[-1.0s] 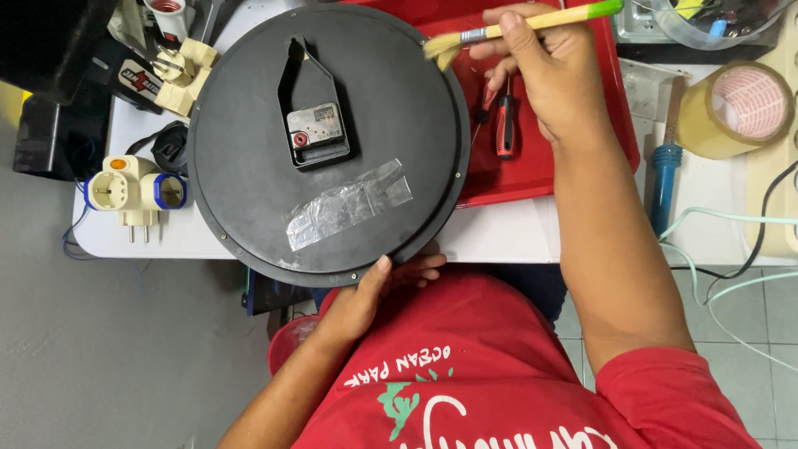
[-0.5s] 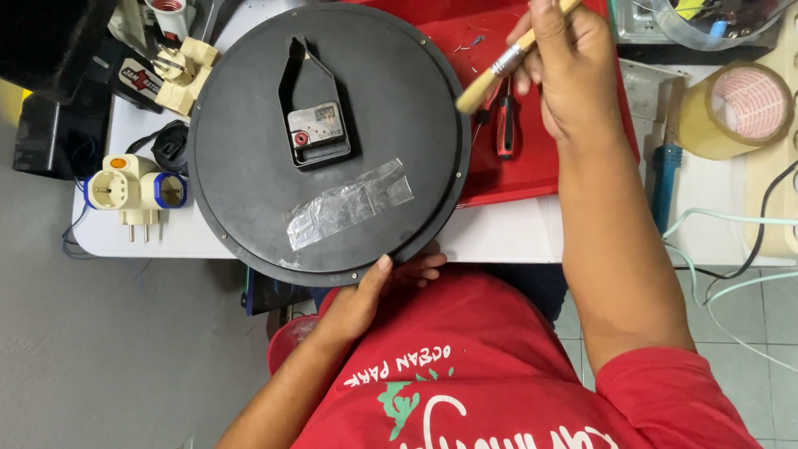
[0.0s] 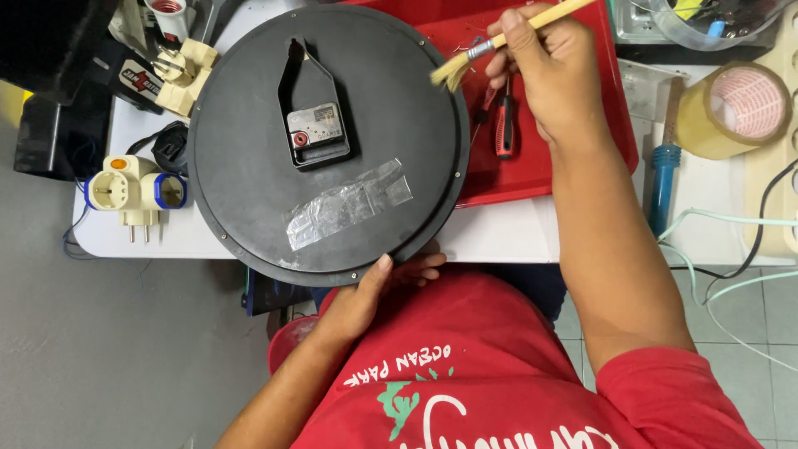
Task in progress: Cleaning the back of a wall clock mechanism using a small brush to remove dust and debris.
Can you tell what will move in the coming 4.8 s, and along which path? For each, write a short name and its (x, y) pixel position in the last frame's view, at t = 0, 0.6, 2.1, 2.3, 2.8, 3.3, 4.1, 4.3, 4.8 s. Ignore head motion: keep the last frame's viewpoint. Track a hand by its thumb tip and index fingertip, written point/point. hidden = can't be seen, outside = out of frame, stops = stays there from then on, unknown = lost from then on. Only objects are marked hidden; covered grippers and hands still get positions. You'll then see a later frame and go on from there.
small yellow-handled paintbrush: (515, 34) (535, 14) (513, 48) (514, 42) (517, 26) (530, 53) (518, 33) (534, 15) (545, 13)
left hand: (386, 255)/(437, 258) (387, 256)/(438, 257) (387, 257)/(437, 257) (387, 257)/(438, 257) (390, 257)/(436, 256) (391, 260)/(436, 259) (388, 262)/(437, 266) (386, 264)/(433, 266) (367, 275)/(410, 273)
right hand: (509, 13)/(493, 30) (527, 4)/(524, 34) (517, 14)/(501, 44) (519, 11)/(500, 37) (509, 16)/(488, 25) (545, 6)/(521, 46) (514, 14)/(492, 33) (534, 1)/(508, 20) outside/(518, 40)

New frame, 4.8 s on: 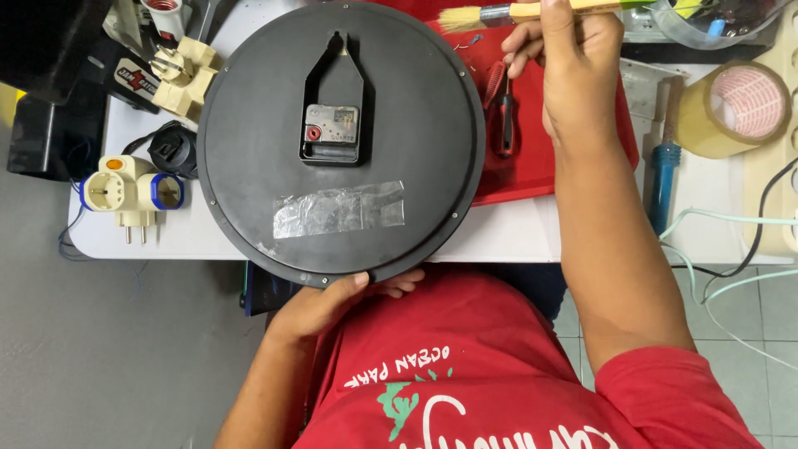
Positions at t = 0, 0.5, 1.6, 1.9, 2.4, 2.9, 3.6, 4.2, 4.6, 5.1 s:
small yellow-handled paintbrush: (544, 10) (537, 51) (533, 24) (536, 42) (524, 47) (540, 17) (532, 32) (557, 8) (545, 41) (520, 36)
left hand: (366, 274)/(409, 273) (345, 275)/(385, 272) (397, 265)/(435, 245) (396, 263)/(435, 247) (396, 262)/(437, 247) (396, 260)/(436, 247) (396, 261)/(437, 257) (368, 275)/(407, 268) (338, 276)/(374, 269) (379, 273)/(413, 250)
right hand: outside/(517, 38) outside/(534, 44) (521, 6)/(509, 11) outside/(533, 34) (519, 7)/(495, 47) outside/(517, 4) (518, 6)/(500, 27) outside/(528, 10) outside/(550, 26) (516, 9)/(498, 38)

